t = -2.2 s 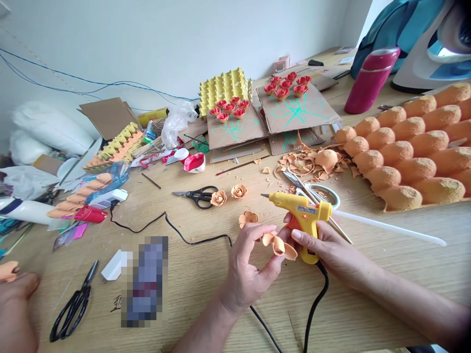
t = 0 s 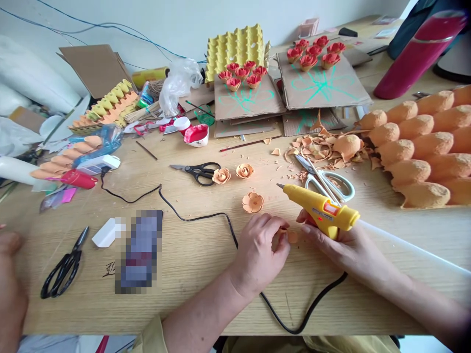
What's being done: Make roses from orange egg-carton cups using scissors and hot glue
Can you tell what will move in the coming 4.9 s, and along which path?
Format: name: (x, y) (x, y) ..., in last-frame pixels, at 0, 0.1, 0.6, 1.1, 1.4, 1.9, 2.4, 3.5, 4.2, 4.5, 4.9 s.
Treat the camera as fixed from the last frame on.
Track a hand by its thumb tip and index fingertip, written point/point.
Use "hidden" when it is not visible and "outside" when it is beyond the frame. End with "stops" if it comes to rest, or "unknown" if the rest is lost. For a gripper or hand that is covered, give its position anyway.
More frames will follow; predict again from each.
yellow hot glue gun: (324, 211) (325, 211) (358, 268) (357, 267) (352, 269) (346, 268) (337, 265) (335, 269) (364, 268) (377, 223) (330, 211)
orange egg-carton rosebud: (288, 235) (286, 236) (285, 233) (286, 227) (289, 227) (288, 223) (290, 223) (289, 224) (286, 221) (288, 223) (294, 226)
left hand: (280, 236)/(288, 235) (278, 238)/(288, 235) (277, 235)/(285, 233) (281, 230)/(289, 230) (279, 230)/(288, 228) (283, 227)/(287, 227) (284, 228)/(287, 228) (286, 231)/(287, 232) (284, 228)/(283, 228) (284, 229)/(283, 221) (289, 232)/(294, 227)
right hand: (302, 224)/(299, 222) (303, 227)/(301, 225) (341, 284)/(325, 270) (342, 281)/(326, 269) (340, 284)/(339, 287) (341, 281)/(330, 281) (329, 276)/(329, 281) (325, 275)/(334, 287) (343, 281)/(334, 273) (359, 231)/(343, 241) (300, 227)/(300, 225)

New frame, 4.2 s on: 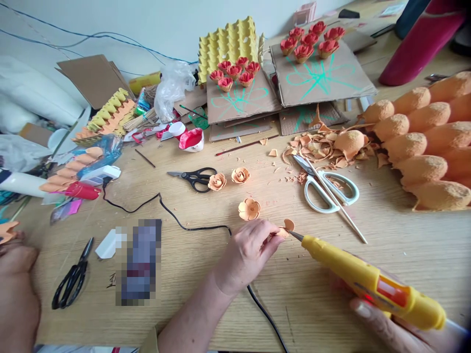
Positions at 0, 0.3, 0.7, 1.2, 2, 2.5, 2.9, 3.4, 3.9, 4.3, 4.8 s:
yellow hot glue gun: (370, 282) (383, 235) (329, 220) (329, 218) (329, 219) (332, 219) (376, 212) (399, 208) (378, 213) (377, 209) (385, 215)
orange egg-carton rosebud: (284, 230) (285, 233) (291, 237) (296, 239) (298, 246) (292, 244) (283, 237) (280, 230) stops
left hand: (282, 237)/(281, 238) (282, 239)/(280, 231) (286, 243)/(291, 238) (290, 245)/(298, 245) (292, 253)/(298, 253) (288, 249)/(291, 253) (280, 241)/(283, 243) (277, 237)/(278, 237) (278, 237)/(280, 238) stops
right hand: (347, 296)/(338, 286) (362, 244)/(345, 253) (297, 240)/(299, 234) (296, 239)/(307, 240) (299, 248)/(308, 241) (304, 254)/(307, 234) (330, 228)/(336, 221) (353, 219)/(351, 216) (334, 231)/(339, 219) (328, 235)/(335, 217) (350, 230)/(339, 224)

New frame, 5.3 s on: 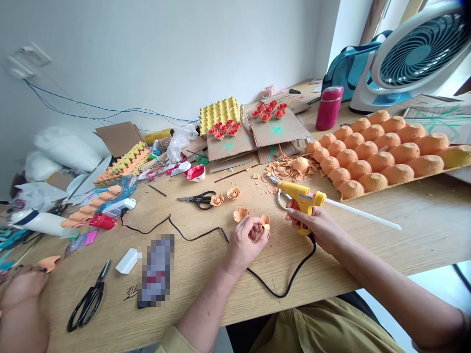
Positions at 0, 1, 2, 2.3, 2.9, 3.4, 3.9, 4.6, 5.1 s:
yellow hot glue gun: (303, 199) (306, 204) (294, 210) stops
orange egg-carton rosebud: (265, 225) (277, 237) (273, 232) stops
left hand: (263, 229)/(264, 229) (279, 244)/(275, 238) (273, 238)/(274, 233) (273, 238)/(274, 233) (275, 235)/(271, 232) (273, 235)/(274, 233) (271, 234)/(273, 223) (273, 237)/(273, 218) (272, 235)/(262, 205)
right hand: (286, 211)/(289, 210) (293, 214)/(296, 219) (275, 222)/(282, 222) (275, 221)/(282, 223) (275, 220)/(279, 226) (276, 221)/(280, 225) stops

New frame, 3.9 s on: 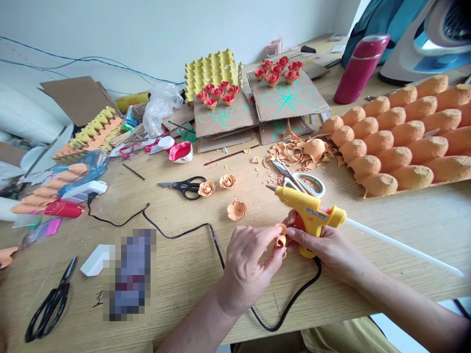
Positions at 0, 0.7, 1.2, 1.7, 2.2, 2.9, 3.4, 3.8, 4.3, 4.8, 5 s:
yellow hot glue gun: (311, 212) (313, 211) (314, 211) (313, 211) (307, 217) (315, 218) (327, 205) (342, 199) (352, 195) (357, 198) (361, 197)
orange egg-carton rosebud: (280, 238) (283, 240) (282, 238) (281, 240) (275, 236) (280, 232) (290, 219) (300, 212) (309, 206) (311, 212) (313, 209)
left hand: (277, 244)/(284, 233) (279, 246)/(284, 226) (278, 243)/(271, 209) (279, 244)/(260, 206) (273, 239)/(252, 204) (270, 238)/(258, 208) (268, 232)/(264, 238) (260, 226)/(261, 232) (239, 217)/(236, 221) (270, 207)/(270, 211) (278, 203)/(280, 200)
right hand: (286, 230)/(288, 226) (289, 230)/(289, 224) (288, 231)/(287, 227) (287, 234)/(288, 232) (282, 250)/(281, 231) (284, 238)/(285, 231) (296, 224)/(298, 213) (305, 218)/(308, 208) (315, 210)/(320, 203) (318, 217)/(318, 207) (323, 216)/(320, 205)

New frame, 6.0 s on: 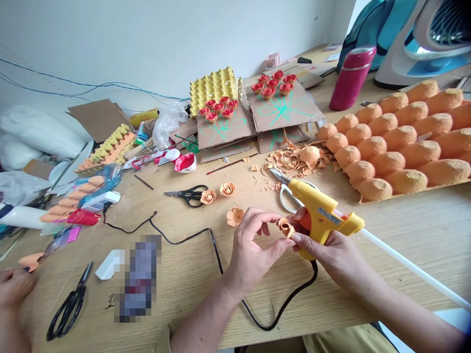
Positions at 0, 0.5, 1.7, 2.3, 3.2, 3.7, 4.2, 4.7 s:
yellow hot glue gun: (322, 213) (329, 213) (338, 217) (321, 228) (323, 230) (322, 234) (320, 225) (307, 207)
orange egg-carton rosebud: (286, 228) (286, 232) (259, 219) (257, 216) (258, 217) (258, 217) (257, 217) (283, 233)
left hand: (294, 239)/(283, 222) (287, 237)/(287, 224) (261, 225)/(261, 212) (260, 222)/(258, 208) (260, 222)/(259, 208) (261, 222)/(260, 208) (262, 224)/(257, 211) (286, 236)/(284, 230)
right hand: (293, 234)/(295, 222) (295, 232)/(296, 222) (309, 233)/(306, 234) (304, 245)/(302, 249) (301, 241)/(297, 233) (300, 242)/(305, 252) (298, 232)/(305, 237) (287, 226)/(289, 223)

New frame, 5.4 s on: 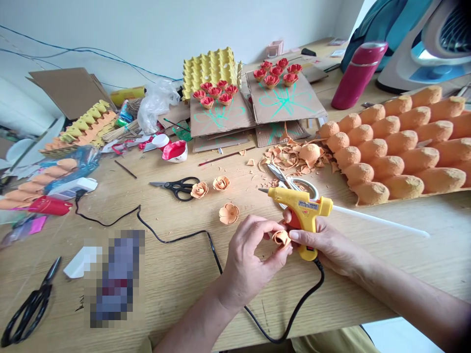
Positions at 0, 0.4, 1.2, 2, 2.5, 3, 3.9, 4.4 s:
left hand: (285, 241)/(285, 235) (285, 242)/(285, 237) (285, 242)/(286, 237) (284, 243)/(285, 235) (289, 248)/(287, 234) (290, 249)/(289, 233) (294, 248)/(287, 234) (288, 243)/(286, 232)

